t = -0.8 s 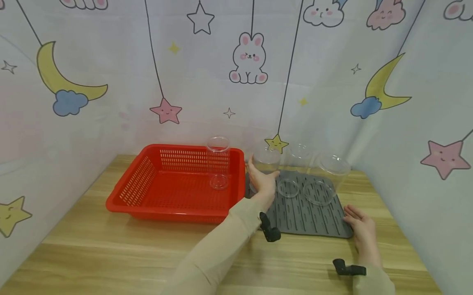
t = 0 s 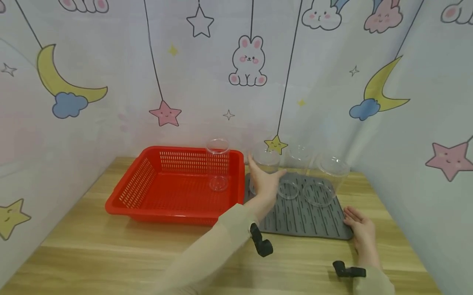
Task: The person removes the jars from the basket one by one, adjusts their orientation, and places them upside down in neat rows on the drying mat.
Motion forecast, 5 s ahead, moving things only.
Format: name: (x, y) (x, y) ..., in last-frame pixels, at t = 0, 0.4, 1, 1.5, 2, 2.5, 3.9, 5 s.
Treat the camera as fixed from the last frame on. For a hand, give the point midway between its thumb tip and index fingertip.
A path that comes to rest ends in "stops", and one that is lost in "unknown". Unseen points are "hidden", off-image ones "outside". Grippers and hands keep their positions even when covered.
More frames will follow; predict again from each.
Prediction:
clear plastic jar: (218, 165) (218, 165) (218, 165) (218, 165) (218, 165) (218, 165) (218, 154) (241, 184)
left hand: (261, 157) (240, 143) (204, 141) (203, 149) (211, 153) (215, 155) (215, 148) (255, 179)
right hand: (340, 212) (340, 212) (340, 212) (340, 213) (340, 213) (340, 212) (349, 183) (282, 184)

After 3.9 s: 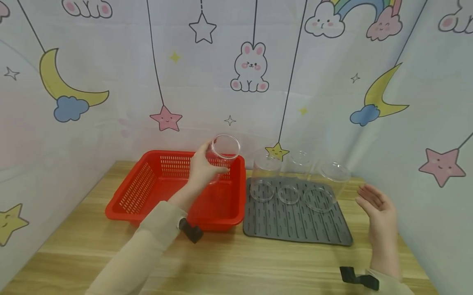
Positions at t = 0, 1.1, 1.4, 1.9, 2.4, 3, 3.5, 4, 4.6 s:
clear plastic jar: (221, 160) (245, 191) (249, 197) (252, 197) (258, 190) (274, 178) (270, 177) (264, 178) (264, 178)
left hand: (218, 153) (258, 185) (264, 195) (265, 197) (269, 193) (231, 160) (234, 165) (239, 168) (241, 170)
right hand: (353, 189) (286, 190) (278, 194) (275, 197) (283, 192) (301, 186) (298, 188) (292, 189) (291, 188)

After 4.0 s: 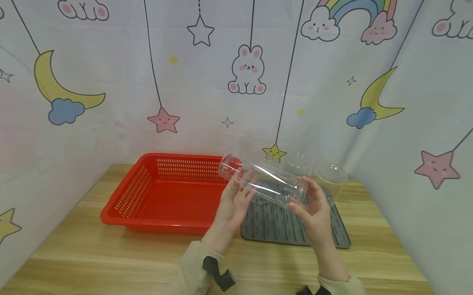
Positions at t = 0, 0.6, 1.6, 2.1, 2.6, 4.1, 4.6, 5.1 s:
clear plastic jar: (262, 180) (262, 180) (289, 179) (308, 185) (327, 193) (338, 211) (339, 209) (342, 210)
left hand: (237, 170) (239, 172) (263, 170) (295, 178) (314, 185) (331, 201) (330, 199) (334, 199)
right hand: (290, 190) (289, 190) (339, 185) (346, 200) (341, 216) stops

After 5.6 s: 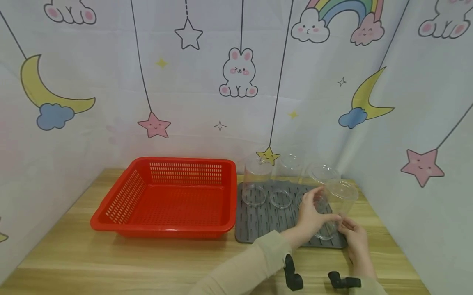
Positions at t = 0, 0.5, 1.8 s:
left hand: (326, 199) (327, 200) (294, 193)
right hand: (334, 219) (334, 219) (363, 202)

